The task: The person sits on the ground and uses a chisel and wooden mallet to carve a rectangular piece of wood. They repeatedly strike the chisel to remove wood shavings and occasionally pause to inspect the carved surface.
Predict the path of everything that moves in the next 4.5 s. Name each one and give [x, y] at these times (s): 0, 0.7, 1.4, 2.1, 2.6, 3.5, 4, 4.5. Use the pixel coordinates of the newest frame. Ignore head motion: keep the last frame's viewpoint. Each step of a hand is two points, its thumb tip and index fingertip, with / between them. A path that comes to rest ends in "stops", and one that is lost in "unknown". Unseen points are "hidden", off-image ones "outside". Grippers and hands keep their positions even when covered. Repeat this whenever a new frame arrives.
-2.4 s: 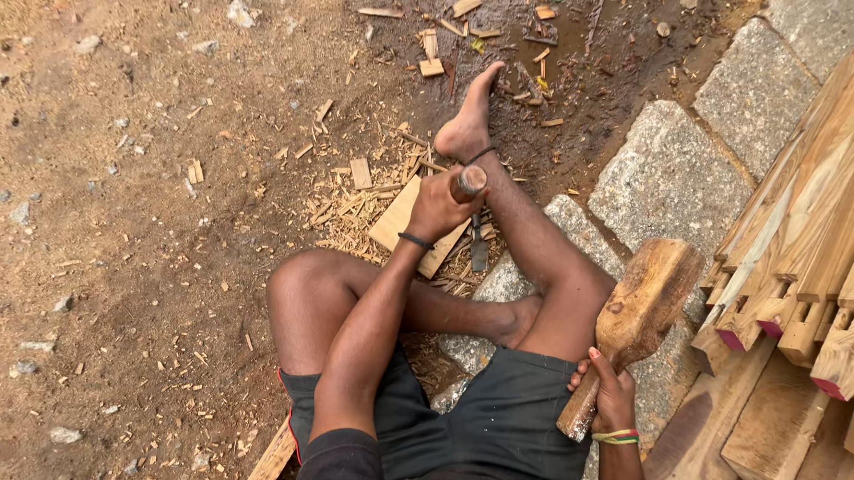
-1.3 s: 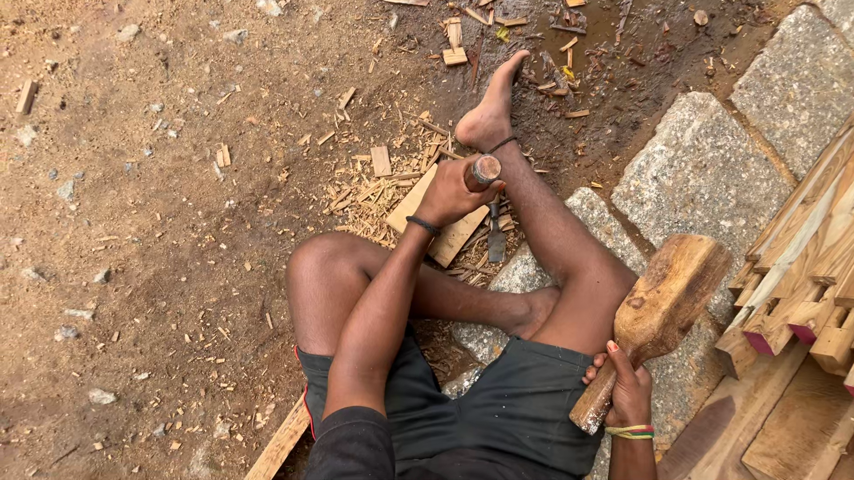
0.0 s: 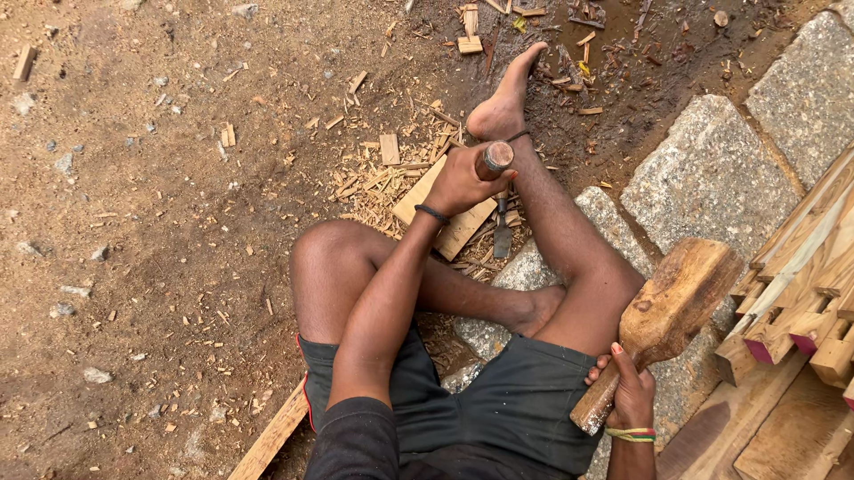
chisel with round wooden handle: [492, 161] [503, 167] [515, 172] [494, 165] [498, 171] [489, 195] [489, 197] [498, 191]
large wooden mallet: [669, 313] [667, 313] [665, 311] [642, 295] [642, 296] [562, 228] [551, 228] [726, 241]
left hand: [514, 177]/[504, 159] [523, 182]/[513, 164] [528, 188]/[519, 171] [512, 180]/[503, 159] [512, 187]/[504, 166] [509, 211]/[499, 189] [501, 223]/[510, 189] [506, 216]/[506, 194]
right hand: [616, 345]/[612, 353] [617, 345]/[613, 352] [614, 343]/[610, 350] [591, 337]/[593, 342] [588, 336]/[590, 342] [581, 288]/[622, 279] [547, 295]/[577, 280] [596, 278]/[612, 283]

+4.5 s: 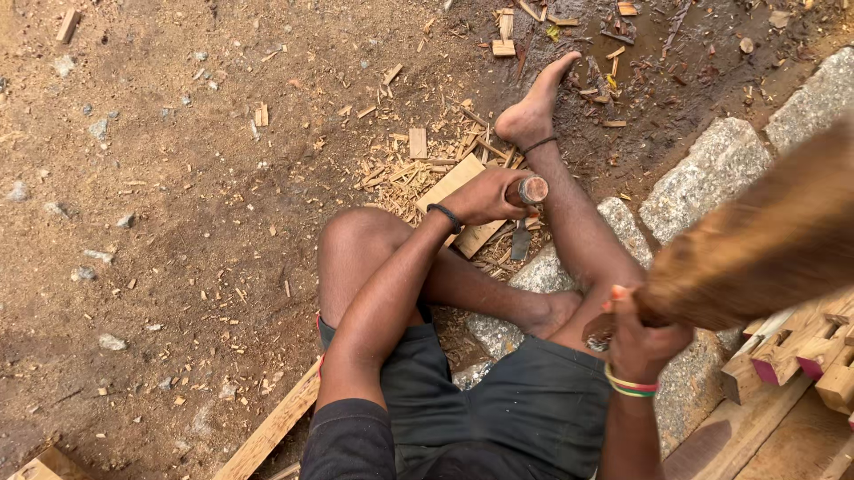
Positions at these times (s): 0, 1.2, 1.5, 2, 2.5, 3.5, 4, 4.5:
chisel with round wooden handle: [526, 192] [526, 190] [526, 194] [525, 200] [520, 190] [510, 170] [514, 171] [509, 191]
large wooden mallet: [754, 253] [781, 287] [569, 229] [791, 339] [562, 218] [629, 267] [603, 276] [757, 265]
left hand: [532, 217]/[533, 196] [534, 216]/[536, 193] [531, 214]/[534, 176] [534, 222]/[535, 198] [524, 216]/[529, 186] [527, 197]/[524, 179] [526, 199]/[526, 177] [520, 214]/[522, 185]
right hand: [619, 283]/[635, 289] [725, 288]/[743, 296] [594, 289]/[629, 273] [825, 336]/outside [579, 289]/[614, 273] [587, 320]/[612, 315] [580, 327]/[612, 314] [645, 300]/[688, 304]

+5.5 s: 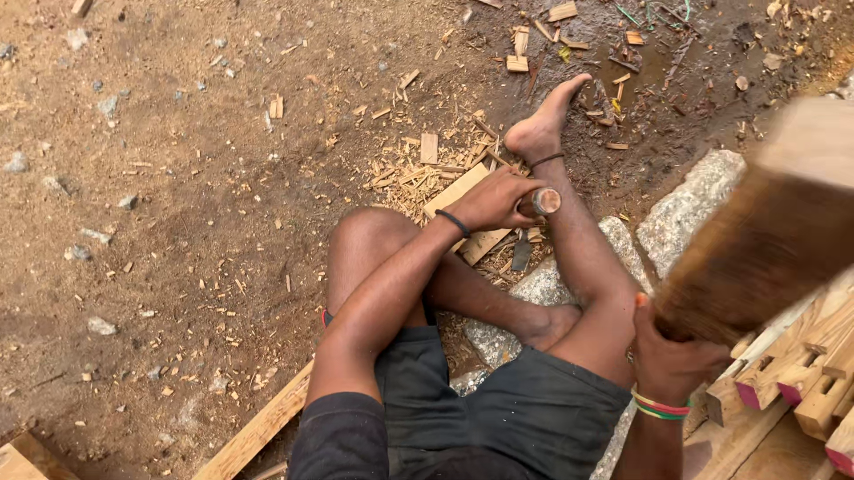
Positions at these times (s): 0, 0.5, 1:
large wooden mallet: [754, 247] [674, 228] [615, 224]
right hand: [638, 298]/[688, 306] [625, 299]/[658, 295] [620, 287]/[653, 280]

